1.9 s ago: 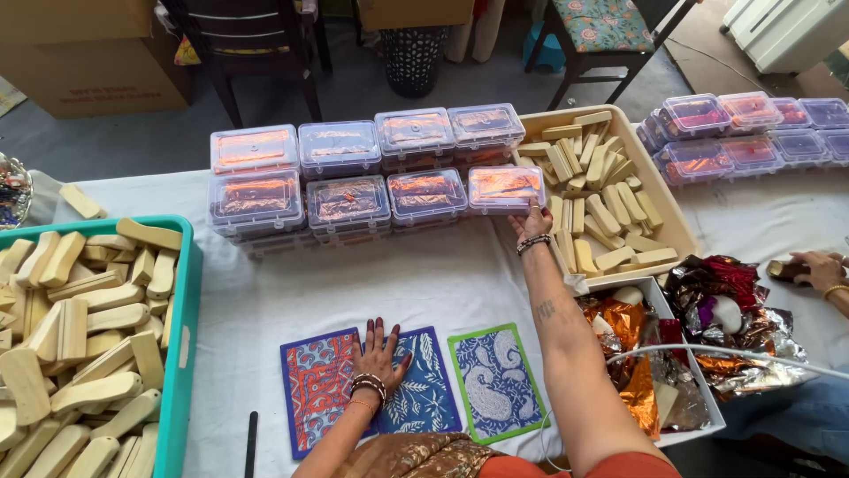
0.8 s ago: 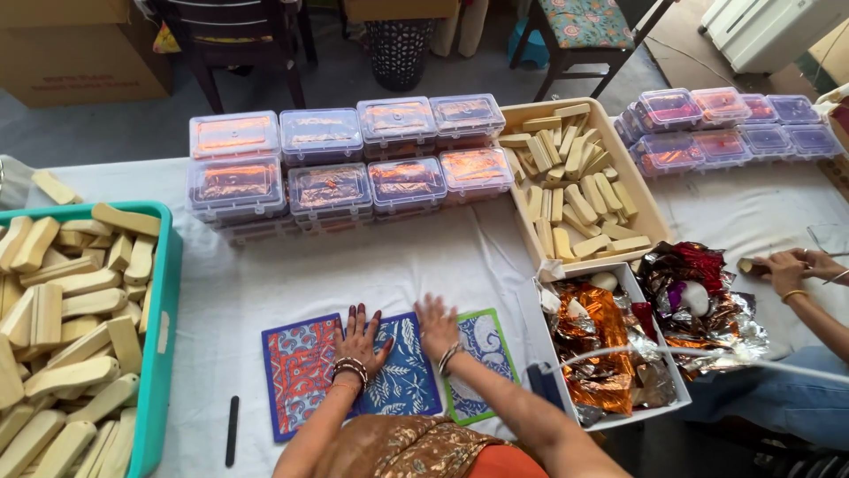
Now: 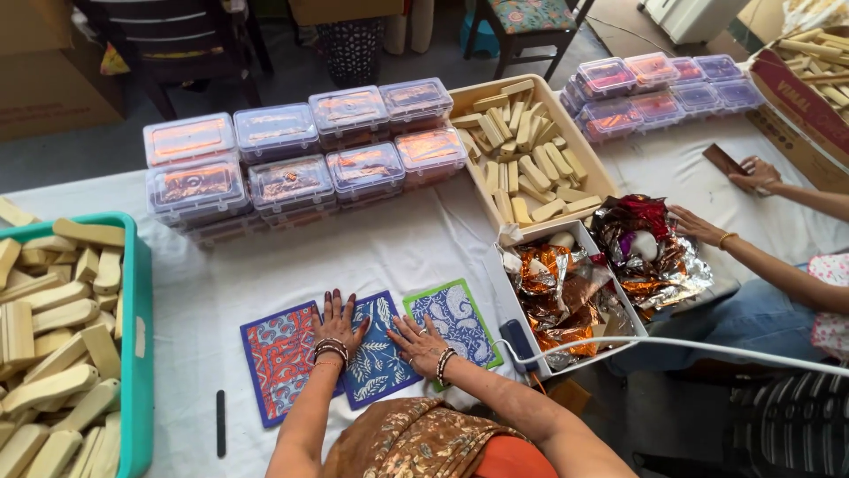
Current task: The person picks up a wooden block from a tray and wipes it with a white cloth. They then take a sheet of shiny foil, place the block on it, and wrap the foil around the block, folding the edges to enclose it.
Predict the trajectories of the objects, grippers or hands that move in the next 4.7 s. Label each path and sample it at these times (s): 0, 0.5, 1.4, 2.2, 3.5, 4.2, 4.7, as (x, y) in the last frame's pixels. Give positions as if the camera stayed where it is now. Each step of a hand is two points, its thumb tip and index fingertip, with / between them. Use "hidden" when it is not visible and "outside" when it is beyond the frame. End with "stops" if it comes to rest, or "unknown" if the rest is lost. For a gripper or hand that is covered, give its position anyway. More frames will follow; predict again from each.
left hand: (368, 318)/(352, 292) (366, 342)/(365, 317) (374, 326)/(364, 304) (383, 335)/(373, 307) (385, 324)/(373, 299) (381, 325)/(369, 302) (377, 323)/(364, 300)
right hand: (399, 355)/(387, 329) (393, 362)/(389, 335) (543, 275)/(535, 274) (553, 208)/(576, 189) (522, 200)/(537, 174) (525, 195)/(550, 188) (554, 172)/(549, 177)

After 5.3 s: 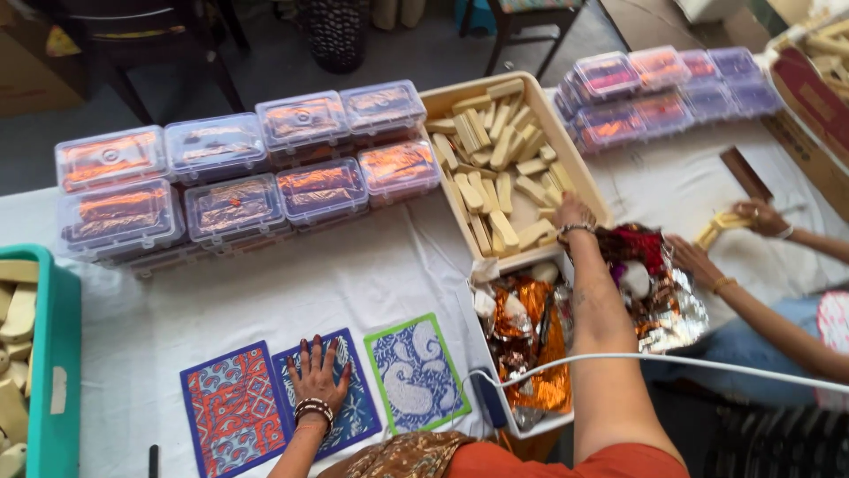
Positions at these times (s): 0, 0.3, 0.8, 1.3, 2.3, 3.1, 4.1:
pale wooden block: hidden hidden hidden (575, 236) (347, 370) (340, 365) hidden
pale wooden block: hidden hidden hidden (629, 228) (367, 369) stops
white cloth: (484, 271) (484, 271) (484, 271) (484, 271) (484, 271) (501, 268) (352, 353)
left hand: (348, 366)/(336, 340) (351, 366)/(337, 338) (349, 366)/(332, 338) (345, 364)/(332, 339) (334, 371)/(330, 352) (338, 380)/(331, 357) (357, 349)/(355, 337)
right hand: (554, 210)/(565, 194) (543, 217)/(544, 205) (552, 216)/(550, 207) (598, 231)/(592, 217) (401, 336)/(405, 317) (499, 272)/(507, 265) (470, 303)/(487, 285)

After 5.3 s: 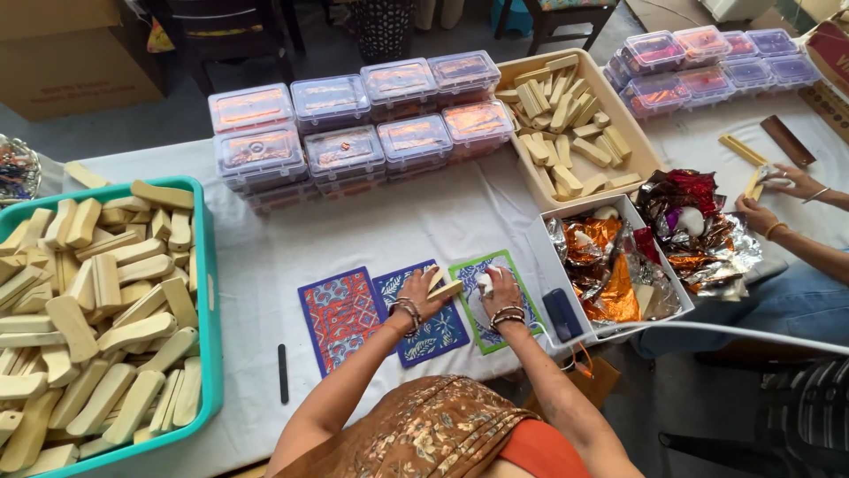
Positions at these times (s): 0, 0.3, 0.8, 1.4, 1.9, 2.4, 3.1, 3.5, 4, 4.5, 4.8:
pale wooden block: (434, 280) (431, 278) (402, 281) (391, 290) (391, 290) (391, 290) (391, 290) (386, 275) (409, 273) (431, 271) (431, 269)
pale wooden block: (446, 291) (444, 292) (420, 290) (439, 301) (426, 271) (417, 281) (421, 283) (431, 299) stops
white cloth: (486, 281) (504, 294) (497, 291) (452, 267) (442, 280) (455, 265) (473, 271) (489, 277) (429, 259) (463, 253) (442, 263)
left hand: (447, 297)/(435, 267) (428, 303)/(430, 289) (418, 299)/(407, 287) (439, 290)/(440, 300) (436, 298)/(434, 290) (424, 293)/(410, 288) (429, 292)/(415, 289) (382, 291)/(381, 267) (436, 292)/(432, 279) (427, 269)/(438, 274) (431, 283)/(441, 291)
right hand: (484, 282)/(485, 267) (479, 305)/(485, 283) (482, 304)/(489, 284) (448, 265)/(448, 267) (429, 288)/(433, 258) (450, 253)/(451, 260) (459, 271)/(463, 269) (464, 291)/(462, 276) (422, 281)/(412, 266) (466, 254)/(460, 254) (432, 273)/(427, 268)

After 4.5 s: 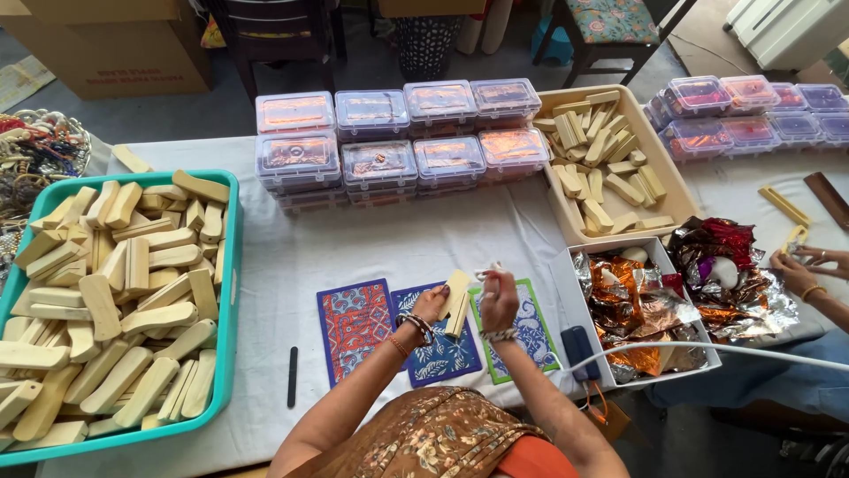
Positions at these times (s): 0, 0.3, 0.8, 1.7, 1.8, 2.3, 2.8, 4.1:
pale wooden block: (455, 288) (455, 286) (454, 283) (426, 290) (425, 287) (416, 295) stops
pale wooden block: (456, 319) (456, 319) (456, 319) (456, 319) (456, 319) (463, 300) (458, 292) (452, 320)
white cloth: (492, 275) (473, 283) (459, 297) (502, 299) (499, 300) (495, 302) (499, 301) (462, 311)
left hand: (451, 286)/(460, 292) (453, 300)/(461, 309) (452, 285)/(449, 285) (429, 301)/(419, 298) (439, 309)/(428, 295) (453, 323)/(451, 295) (456, 309)/(450, 293) (454, 338)/(451, 317)
right hand: (493, 275)/(487, 275) (459, 291)/(454, 285) (458, 291)/(457, 277) (476, 311)/(486, 300) (475, 315)/(483, 299) (478, 315)/(483, 299) (488, 314)/(489, 300) (453, 308)/(462, 311)

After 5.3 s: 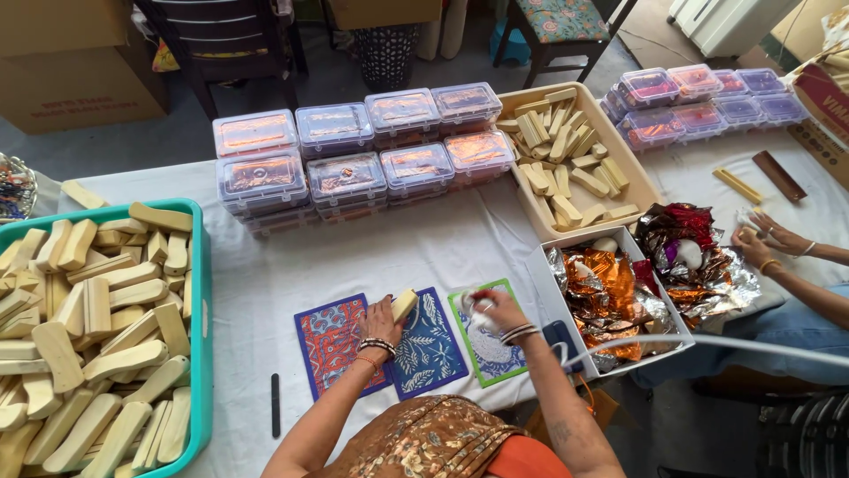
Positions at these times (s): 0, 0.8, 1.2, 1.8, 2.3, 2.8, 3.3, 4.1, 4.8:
pale wooden block: (401, 303) (416, 303) (424, 303) (429, 323) (428, 326) (417, 327) (419, 323) (421, 318) (430, 317)
pale wooden block: (407, 307) (424, 306) (432, 305) (433, 328) (431, 333) (419, 336) (420, 333) (423, 327) (433, 326)
white cloth: (480, 313) (438, 304) (458, 319) (441, 328) (453, 313) (425, 312) (425, 306) (433, 287) (452, 306)
left hand: (404, 316)/(389, 298) (439, 325)/(445, 328) (437, 316)/(429, 317) (430, 341)/(414, 293) (413, 341)/(413, 311) (413, 342)/(409, 320) (415, 334)/(416, 308) (421, 334)/(407, 304) (422, 336)/(417, 308)
right hand: (474, 306)/(470, 298) (436, 318)/(426, 314) (471, 300)/(458, 302) (432, 338)/(437, 309) (443, 326)/(444, 302) (424, 326)/(417, 307) (431, 300)/(430, 281) (431, 301)/(437, 284) (456, 318)/(454, 304)

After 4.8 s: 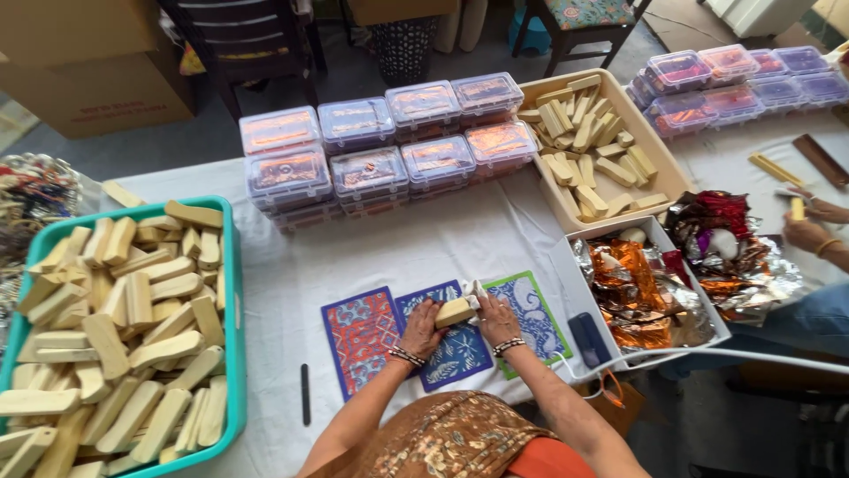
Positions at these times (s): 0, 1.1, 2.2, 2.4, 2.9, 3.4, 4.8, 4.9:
white cloth: (475, 297) (525, 234) (434, 279) (420, 298) (462, 261) (442, 288) stops
left hand: (446, 327)/(441, 299) (444, 328)/(438, 300) (437, 325)/(425, 300) (430, 331)/(424, 305) (441, 323)/(426, 300) (437, 324)/(423, 300) (448, 319)/(440, 296) (440, 321)/(438, 300)
right hand: (479, 309)/(478, 295) (542, 242)/(537, 234) (447, 295)/(437, 281) (434, 317)/(426, 295) (469, 277)/(470, 263) (459, 305)/(452, 285) (454, 321)/(448, 293) (454, 321)/(446, 296)

